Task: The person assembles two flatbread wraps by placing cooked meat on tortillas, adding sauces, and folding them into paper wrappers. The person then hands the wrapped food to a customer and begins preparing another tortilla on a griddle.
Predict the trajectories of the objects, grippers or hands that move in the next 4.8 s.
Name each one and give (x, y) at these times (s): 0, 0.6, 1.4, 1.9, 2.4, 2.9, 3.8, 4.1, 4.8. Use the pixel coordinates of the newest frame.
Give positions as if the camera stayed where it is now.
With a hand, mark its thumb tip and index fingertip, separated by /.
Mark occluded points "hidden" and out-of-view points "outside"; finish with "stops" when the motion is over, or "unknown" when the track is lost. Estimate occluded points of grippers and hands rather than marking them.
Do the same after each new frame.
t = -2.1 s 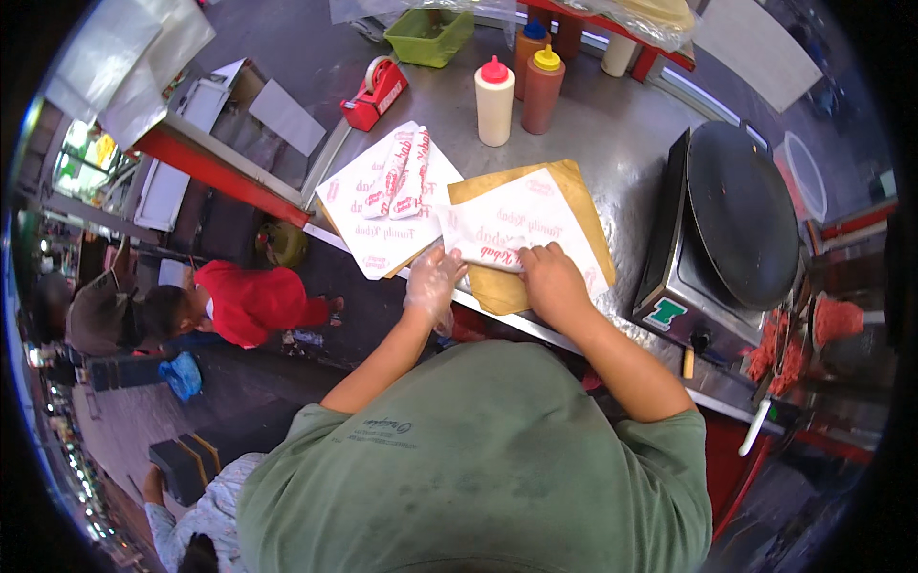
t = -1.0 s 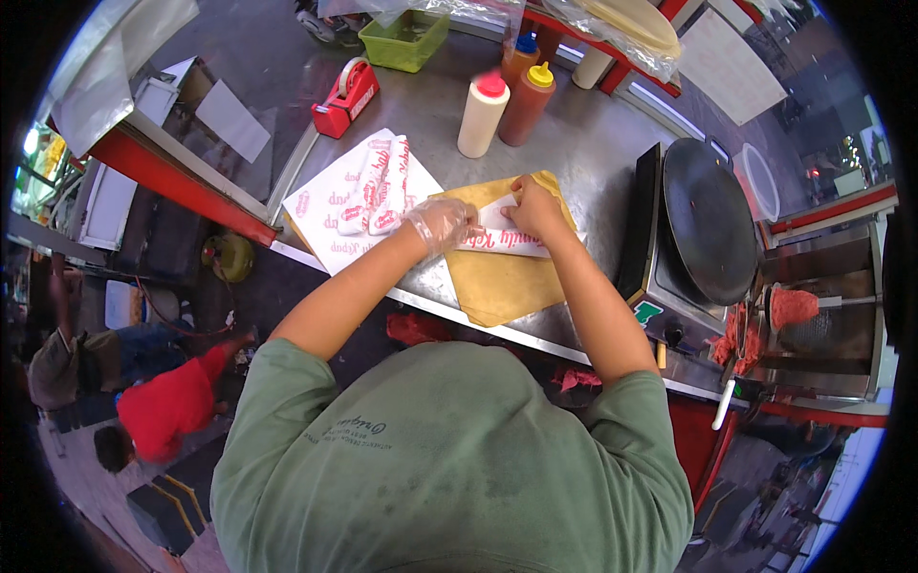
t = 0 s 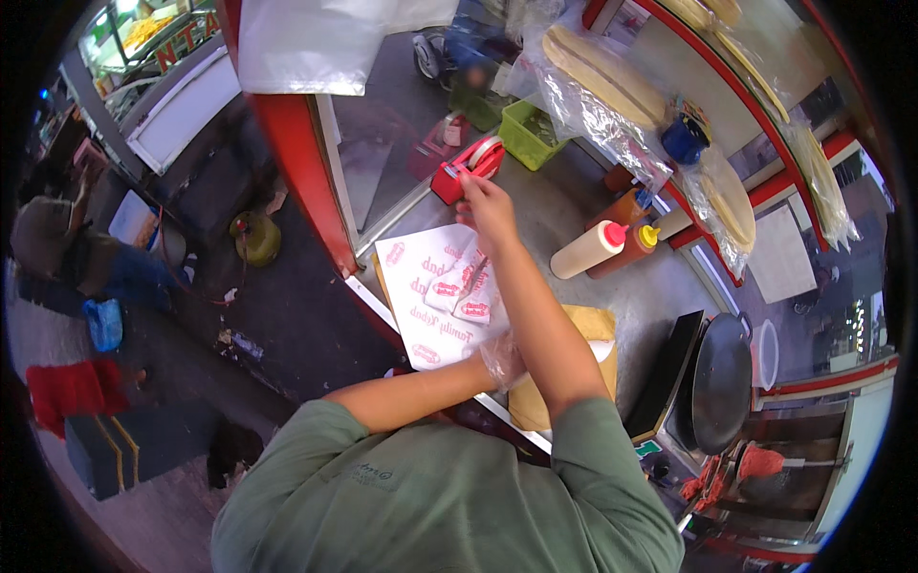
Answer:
kebab wrap in printed paper: (581, 352) (577, 355) (607, 403) (652, 366) (584, 346) (578, 363) stops
left hand: (534, 358)/(542, 342) (532, 365)/(543, 347) (580, 403)/(590, 369) (611, 346)/(605, 333) (544, 380)/(538, 375) (545, 398)/(549, 387) (547, 355)/(524, 353) (573, 345)/(563, 333) (478, 419)/(488, 405)
right hand: (470, 185)/(471, 181) (528, 291)/(528, 296) (551, 402)/(562, 369) (627, 359)/(626, 361) (530, 287)/(534, 272) (446, 182)/(447, 187) (576, 341)/(592, 327) (533, 435)/(527, 428) outside

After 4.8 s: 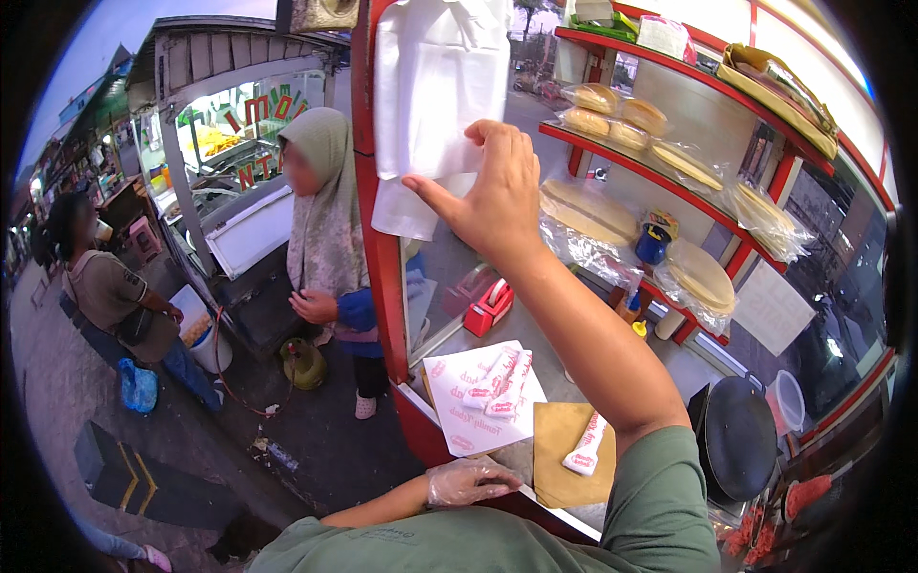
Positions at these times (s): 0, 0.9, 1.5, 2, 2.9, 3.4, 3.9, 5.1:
kebab wrap in printed paper: (588, 443) (588, 443) (588, 443) (588, 443) (588, 443) (588, 443) (588, 443) (598, 476)
clear plastic bag: (452, 100) (443, 115) (441, 106) (456, 105) (543, 439) (557, 446) (549, 443) (593, 442)
left hand: (507, 490)/(516, 483) (465, 479)/(474, 472) (470, 475)/(478, 470) (478, 473)/(485, 468) (538, 462)/(537, 418) (485, 409)/(502, 418) (509, 448)/(512, 433) (588, 415)/(589, 396)
right hand: (431, 174)/(475, 137) (495, 120)/(495, 115) (479, 116)/(483, 120) (485, 113)/(495, 138) (576, 465)/(556, 441) (616, 431)/(620, 419) (584, 419)/(603, 398) (601, 506)/(616, 458)

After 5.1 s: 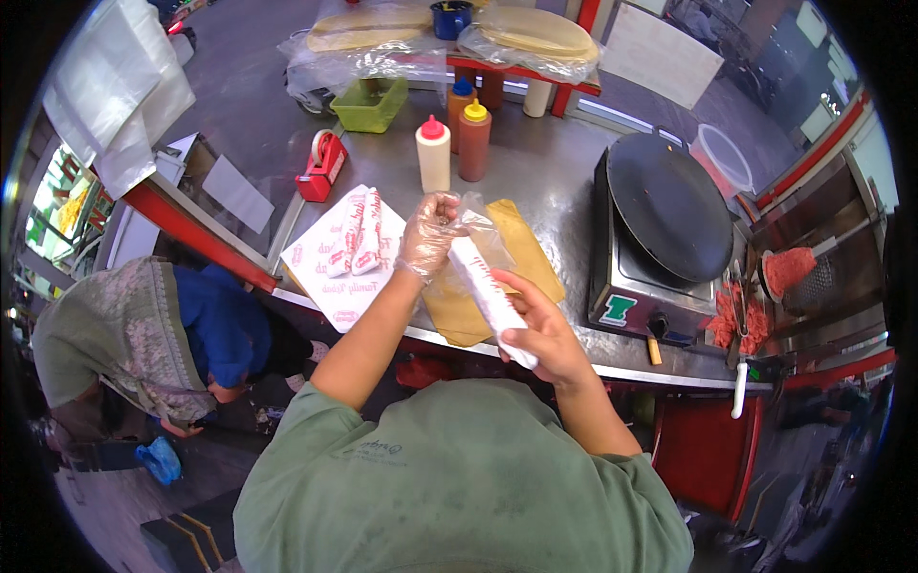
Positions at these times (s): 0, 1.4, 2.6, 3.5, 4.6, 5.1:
kebab wrap in printed paper: (491, 298) (495, 245) (504, 240) (490, 235) hidden hidden
kebab wrap in printed paper: (367, 232) (380, 228) (472, 242) (471, 238) hidden hidden
kebab wrap in printed paper: (346, 236) (346, 236) (369, 231) (453, 241) hidden hidden
clear plastic bag: (478, 258) (488, 247) (478, 240) (475, 239) (480, 381) (343, 402)
left hand: (461, 229)/(453, 208) (479, 305)/(466, 291) (469, 309)/(471, 293) (451, 292)/(429, 264) (443, 369)/(442, 333) (337, 364)/(363, 354)
right hand: (506, 335)/(503, 269) (385, 252)/(382, 222) (364, 262)/(365, 242) (512, 282)/(522, 264) (474, 370)/(474, 329) (334, 431)/(310, 400)

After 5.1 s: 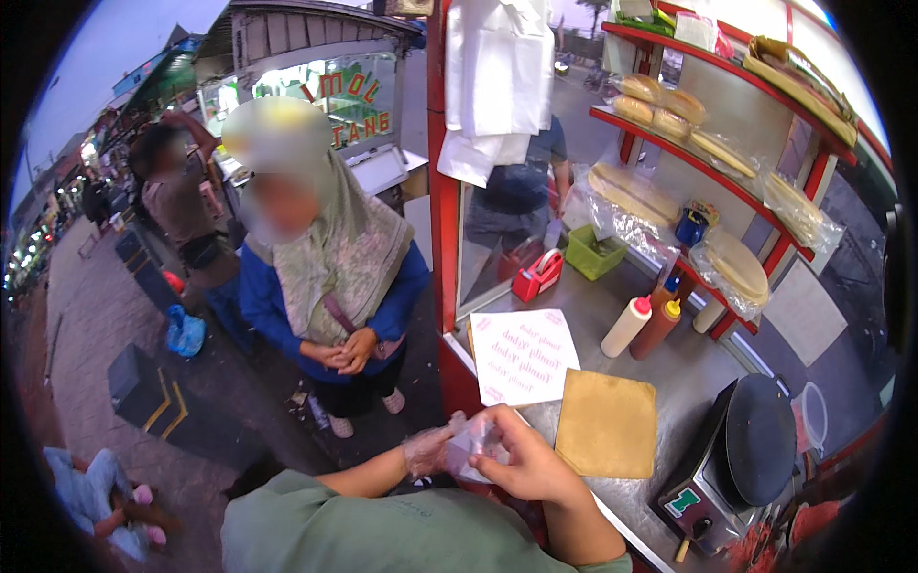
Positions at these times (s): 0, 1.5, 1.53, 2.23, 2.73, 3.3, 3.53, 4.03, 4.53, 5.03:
clear plastic bag: (470, 447) (443, 243) (446, 240) (446, 240) hidden hidden hidden hidden hidden hidden
brown paper sheet: (607, 424) (607, 424) (607, 424) (617, 404) (619, 408) (617, 420) (612, 426) stops
left hand: (466, 420)/(484, 428) (437, 289)/(448, 289) (437, 293)/(448, 293) (577, 417)/(576, 409) (585, 426)/(585, 416) (579, 440)/(577, 424) (583, 556)/(595, 552) outside (614, 572)/(618, 555) (586, 541)/(591, 517)
right hand: (472, 459)/(475, 426) (424, 355)/(421, 344) (432, 384)/(427, 373) (660, 369)/(665, 365) (662, 357)/(660, 358) (551, 558)/(552, 557) outside (584, 562)/(576, 563) (593, 547)/(581, 555) (613, 539)/(612, 534)

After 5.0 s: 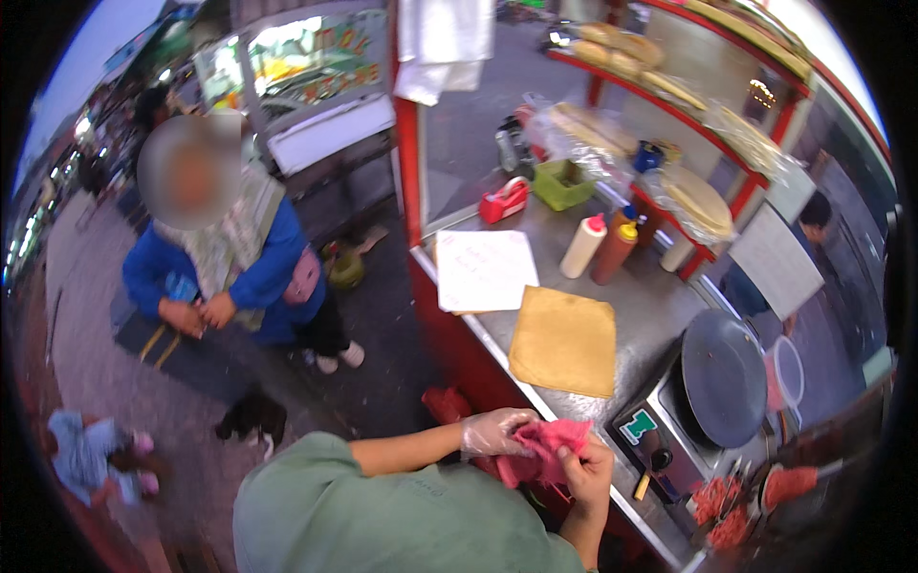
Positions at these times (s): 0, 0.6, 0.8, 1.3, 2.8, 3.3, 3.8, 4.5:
pink cloth: (548, 448) (683, 425) (754, 393) (698, 414) (547, 502) (542, 504) (548, 500) (539, 501)
left hand: (531, 457)/(539, 433) (483, 434)/(498, 420) (474, 424)/(485, 410) (477, 423)/(480, 414) (702, 218)/(698, 214) stops
right hand: (553, 451)/(554, 447) (706, 453)/(717, 424) (774, 389)/(777, 375) (703, 418)/(693, 413) (538, 496)/(545, 494) (552, 506)/(564, 514) (533, 496)/(543, 494) (541, 513)/(550, 515)

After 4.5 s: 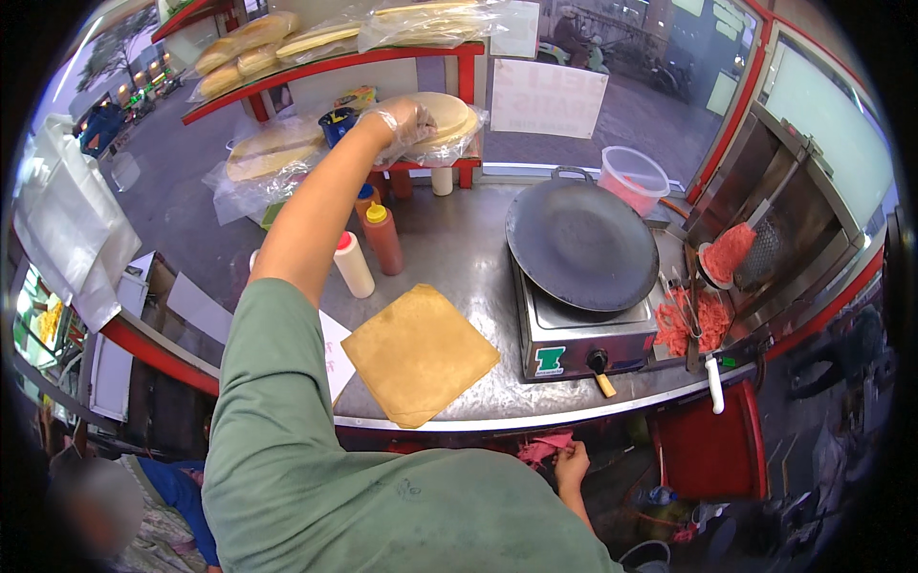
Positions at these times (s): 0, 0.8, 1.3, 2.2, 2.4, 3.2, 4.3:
pink cloth: (544, 448) (522, 449) (528, 449) stops
left hand: (431, 133)/(431, 128) (427, 127)/(424, 125) (423, 132)/(422, 126) (428, 123)/(418, 121) (430, 123)/(419, 121) (403, 133)/(406, 128) (395, 137)/(397, 132)
right hand: (556, 452)/(564, 445) (531, 456)/(538, 442) (540, 451)/(547, 438) (593, 372)/(594, 364) (596, 373)/(598, 363) (565, 397)/(585, 387) (574, 402)/(583, 396)

